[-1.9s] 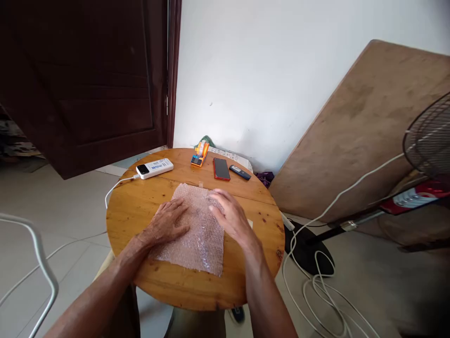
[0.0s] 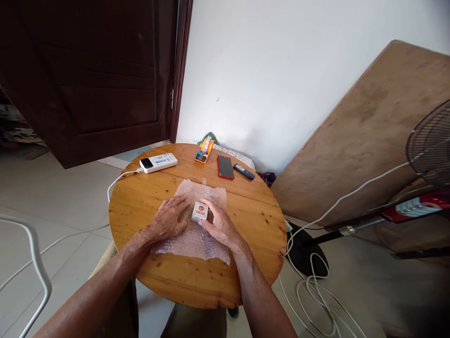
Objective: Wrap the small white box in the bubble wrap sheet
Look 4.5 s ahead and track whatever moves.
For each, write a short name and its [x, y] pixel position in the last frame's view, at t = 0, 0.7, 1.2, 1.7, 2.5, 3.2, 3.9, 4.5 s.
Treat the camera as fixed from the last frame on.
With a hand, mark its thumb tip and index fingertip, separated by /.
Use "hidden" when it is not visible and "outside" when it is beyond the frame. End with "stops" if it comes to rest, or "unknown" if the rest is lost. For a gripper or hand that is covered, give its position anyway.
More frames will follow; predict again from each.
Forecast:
pinkish bubble wrap sheet: [195, 225] [195, 211] [194, 207] [195, 207] [196, 206] [195, 208] stops
left hand: [182, 219]/[191, 204] [186, 201]/[189, 200] [181, 199]/[188, 202] [189, 207]/[186, 208] [191, 210]/[188, 208] [192, 214]/[189, 212] stops
right hand: [203, 221]/[198, 200] [208, 220]/[204, 207] [209, 219]/[210, 222] [207, 214]/[205, 216] [208, 210]/[209, 214] [207, 213]/[208, 217] [207, 213]/[208, 216] [210, 213]/[209, 213]

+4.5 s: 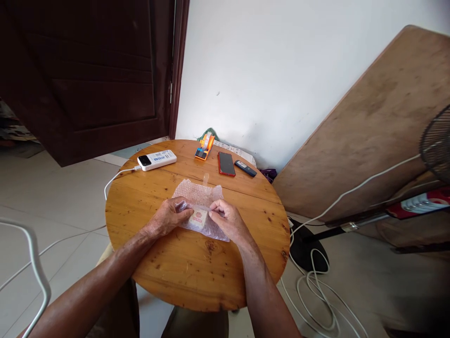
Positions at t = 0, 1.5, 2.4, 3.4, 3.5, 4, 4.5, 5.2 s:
pinkish bubble wrap sheet: [198, 208] [194, 205] [194, 205] [194, 205] [194, 205] [195, 204] [198, 203] [205, 202]
left hand: [194, 211]/[190, 212] [173, 207]/[165, 200] [175, 208]/[165, 196] [181, 212]/[172, 218] [180, 210]/[173, 214] [182, 211]/[176, 211] [181, 207]/[178, 207] [193, 208]/[190, 210]
right hand: [211, 212]/[210, 212] [193, 221]/[196, 217] [194, 221]/[197, 218] [193, 220]/[197, 218] [194, 220]/[198, 219] [193, 221]/[197, 218] [193, 221]/[195, 217] [194, 221]/[195, 209]

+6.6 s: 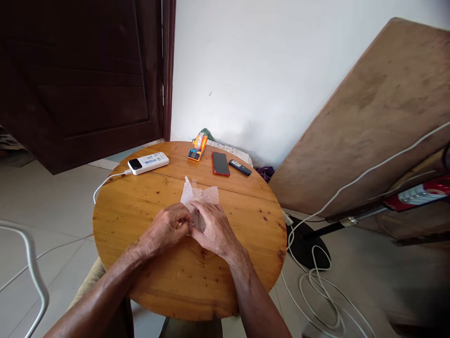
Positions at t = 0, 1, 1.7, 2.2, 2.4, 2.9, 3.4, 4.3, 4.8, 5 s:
pinkish bubble wrap sheet: [198, 203] [199, 204] [202, 206] [204, 214] [204, 213] [204, 213] [203, 211] [193, 204] stops
right hand: [192, 225]/[187, 205] [196, 227]/[193, 199] [195, 216]/[193, 207] [216, 207]/[215, 200] [219, 220]/[221, 211] [213, 222]/[219, 208] [209, 221]/[216, 201] [198, 210]/[203, 196] [199, 221]/[200, 201] [196, 225]/[197, 201]

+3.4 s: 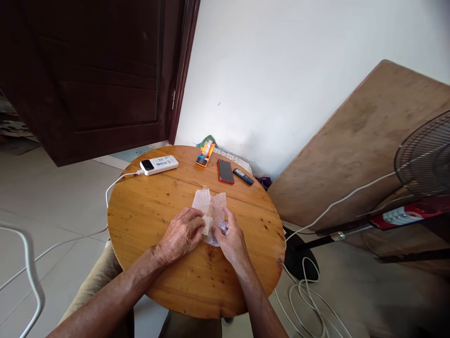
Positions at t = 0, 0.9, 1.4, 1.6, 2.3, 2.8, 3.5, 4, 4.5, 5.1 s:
pinkish bubble wrap sheet: [211, 216] [203, 209] stops
right hand: [216, 227]/[222, 207] [208, 215]/[211, 202] [209, 226]/[209, 207] [205, 229]/[207, 206] [216, 218]/[214, 206] [211, 197]/[209, 197] [213, 203]/[209, 204] [214, 211]/[206, 211] [212, 208]/[205, 209] [207, 207]/[202, 208]

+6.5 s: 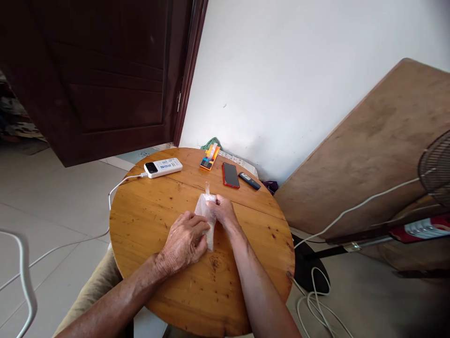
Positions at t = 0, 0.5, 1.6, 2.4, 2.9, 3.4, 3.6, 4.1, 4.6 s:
pinkish bubble wrap sheet: [207, 214] [208, 214] [207, 240] [205, 242] [207, 242] [203, 232] stops
left hand: [203, 236]/[211, 233] [203, 234]/[211, 228] [202, 236]/[206, 221] [202, 244]/[205, 233] [203, 240]/[205, 230] [201, 228]/[196, 231] [202, 225]/[196, 230] [199, 222]/[194, 228] [204, 235]/[208, 228]
right hand: [208, 202]/[213, 205] [211, 201]/[213, 201] [214, 241]/[205, 242] [213, 247]/[206, 245] [214, 244]/[208, 238] [203, 248]/[203, 229] [203, 238]/[201, 229] [200, 255]/[202, 222] [204, 242]/[204, 225]

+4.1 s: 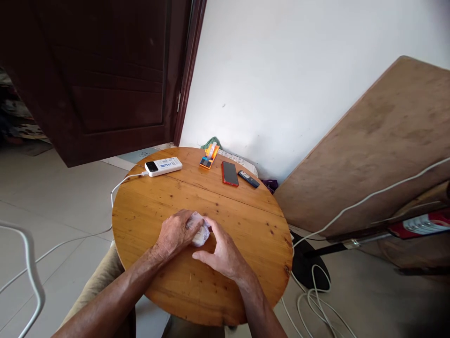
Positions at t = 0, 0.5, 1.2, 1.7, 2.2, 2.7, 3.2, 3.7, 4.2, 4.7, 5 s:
pinkish bubble wrap sheet: [199, 230] [201, 231] [200, 235] [199, 235] [200, 241] [203, 244] [204, 242] [204, 240] [200, 238] stops
left hand: [197, 219]/[193, 225] [202, 230]/[206, 223] [201, 237]/[208, 224] [200, 236]/[207, 214] [199, 242]/[206, 214] [203, 249]/[209, 215] unknown
right hand: [198, 249]/[199, 218] [202, 237]/[202, 221] [204, 235]/[200, 223] [205, 234]/[206, 210] [208, 225]/[207, 212] [214, 222]/[215, 211] [214, 221]/[213, 216] [213, 223]/[211, 218] [209, 227]/[203, 227] [210, 229]/[201, 229] [208, 230]/[201, 232]

